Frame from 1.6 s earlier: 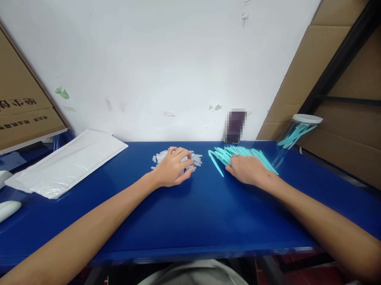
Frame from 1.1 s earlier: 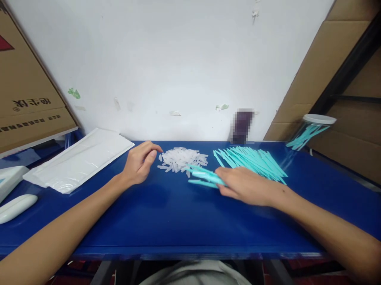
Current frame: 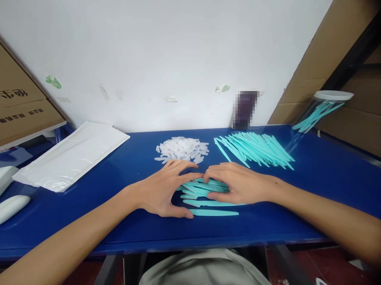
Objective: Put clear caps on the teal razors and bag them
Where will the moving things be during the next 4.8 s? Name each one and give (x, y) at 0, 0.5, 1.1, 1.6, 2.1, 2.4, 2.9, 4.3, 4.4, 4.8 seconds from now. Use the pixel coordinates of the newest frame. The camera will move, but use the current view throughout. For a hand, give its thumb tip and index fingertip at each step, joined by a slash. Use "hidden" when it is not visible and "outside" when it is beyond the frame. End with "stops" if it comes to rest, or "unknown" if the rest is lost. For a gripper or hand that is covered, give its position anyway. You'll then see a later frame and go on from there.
left hand: (192, 220)/(206, 178) (193, 205)/(204, 173) (193, 199)/(201, 173) (189, 187)/(201, 171) (188, 187)/(199, 176) (190, 189)/(200, 172) (187, 178)/(199, 168) (185, 172)/(196, 168) (185, 180)/(198, 179) (191, 197)/(202, 186)
right hand: (209, 197)/(208, 187) (208, 192)/(207, 186) (209, 189)/(206, 184) (208, 193)/(205, 185) (203, 196)/(200, 180) (205, 185)/(205, 179) (206, 181)/(206, 179) (230, 144)/(238, 149) (223, 151)/(230, 155) (212, 181)/(212, 178)

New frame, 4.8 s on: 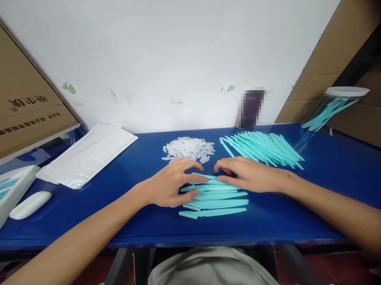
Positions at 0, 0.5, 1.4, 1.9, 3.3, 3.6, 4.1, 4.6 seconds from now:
left hand: (198, 194)/(209, 184) (199, 202)/(209, 192) (198, 203)/(210, 187) (201, 211)/(212, 195) (203, 221)/(211, 196) (190, 169)/(195, 170) (187, 166)/(196, 158) (187, 169)/(193, 169)
right hand: (218, 180)/(219, 177) (218, 178)/(218, 176) (216, 194)/(219, 178) (214, 194)/(218, 177) (216, 204)/(215, 183) (217, 207)/(215, 186) (218, 175)/(222, 176) (222, 174)/(221, 176)

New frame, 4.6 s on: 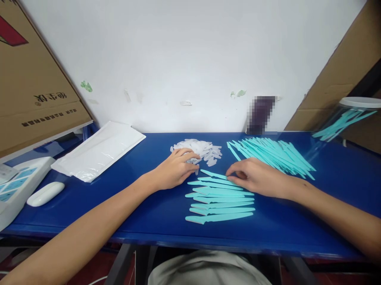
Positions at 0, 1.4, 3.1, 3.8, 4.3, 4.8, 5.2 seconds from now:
clear razor cap: (197, 169) (200, 170) (203, 175) hidden hidden hidden hidden
clear razor cap: hidden hidden (194, 171) (196, 173) (198, 176) (202, 176) (200, 178)
left hand: (194, 171)/(199, 171) (194, 170)/(198, 170) (190, 171)/(189, 173) (192, 174)/(192, 176) (194, 175)/(193, 177) (202, 174)/(201, 177) (190, 165)/(197, 161)
right hand: (229, 178)/(228, 180) (230, 171)/(230, 175) (236, 179)/(236, 184) (227, 179)/(224, 179) (229, 176)/(225, 177) (223, 177)/(220, 178) (225, 178)/(222, 173)

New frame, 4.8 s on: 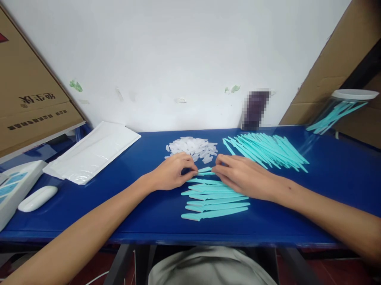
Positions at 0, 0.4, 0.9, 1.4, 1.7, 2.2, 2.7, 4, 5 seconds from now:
teal razor: hidden hidden hidden hidden hidden (215, 187) (215, 187) (214, 186) (212, 169)
clear razor cap: hidden hidden (188, 162) (187, 166) (184, 181) (187, 179) (194, 178) (193, 183) hidden
left hand: (198, 172)/(197, 175) (185, 163)/(192, 158) (189, 164)/(186, 166) (181, 170)/(181, 171) (180, 182)/(177, 186) (181, 181)/(180, 184) (193, 181)/(188, 185) (187, 174)/(182, 173) (188, 174)/(187, 176)
right hand: (219, 174)/(216, 175) (220, 175)/(218, 170) (221, 183)/(223, 187) (227, 179)/(231, 186) (227, 178)/(231, 182) (228, 174)/(234, 180) (225, 177)/(225, 182) (227, 185)/(228, 187) (224, 169)/(222, 171)

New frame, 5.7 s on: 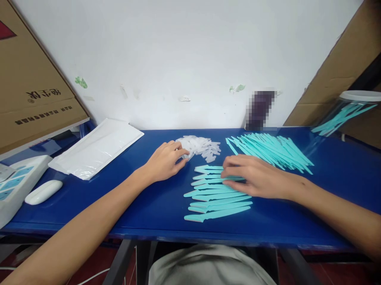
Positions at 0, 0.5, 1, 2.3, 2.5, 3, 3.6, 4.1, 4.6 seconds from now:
teal razor: (215, 187) (217, 186) (217, 172) hidden hidden hidden hidden hidden hidden
teal razor: hidden (213, 192) (213, 192) (213, 192) (213, 190) (215, 165) (215, 161) (214, 164) (216, 167)
clear razor cap: hidden hidden hidden (182, 161) (184, 164) (190, 167) (191, 156) (198, 159) hidden
left hand: (187, 159)/(188, 155) (183, 159)/(187, 157) (190, 162)/(191, 161) (179, 161)/(180, 161) (182, 163)/(182, 165) (189, 167)/(185, 168) (190, 156)/(192, 155) (198, 161)/(200, 160) (164, 153)/(169, 155)
right hand: (225, 181)/(222, 181) (231, 187)/(230, 189) (231, 177)/(232, 179) (225, 190)/(224, 190) (228, 189)/(227, 192) (233, 178)/(236, 180) (230, 165)/(228, 169) (228, 166)/(225, 169) (233, 167)/(231, 170)

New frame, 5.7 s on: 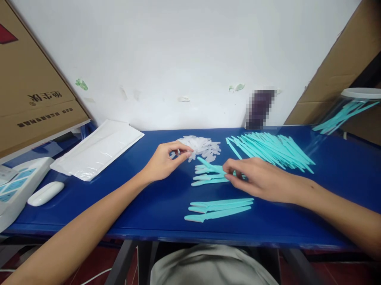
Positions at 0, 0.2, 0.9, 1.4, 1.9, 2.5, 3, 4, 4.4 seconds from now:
teal razor: (221, 203) (221, 203) (221, 203) (221, 203) (221, 203) (221, 203) (218, 200) (218, 166) (219, 160)
clear razor cap: (194, 152) (195, 148) (194, 149) (198, 157) (199, 163) hidden hidden hidden hidden
clear razor cap: hidden hidden hidden hidden hidden hidden hidden (189, 158) (188, 147)
left hand: (192, 154)/(192, 154) (190, 149)/(192, 149) (191, 148)/(193, 147) (196, 154)/(199, 153) (195, 159)/(201, 157) (186, 161)/(198, 157) (186, 163)/(192, 162) (182, 162)/(190, 159) (191, 147)/(188, 148)
right hand: (228, 178)/(231, 181) (229, 170)/(230, 174) (229, 169)/(232, 174) (227, 173)/(229, 178) (230, 169)/(230, 172) (229, 178)/(228, 172) (231, 199)/(236, 205) (227, 166)/(225, 169) (232, 162)/(229, 165)

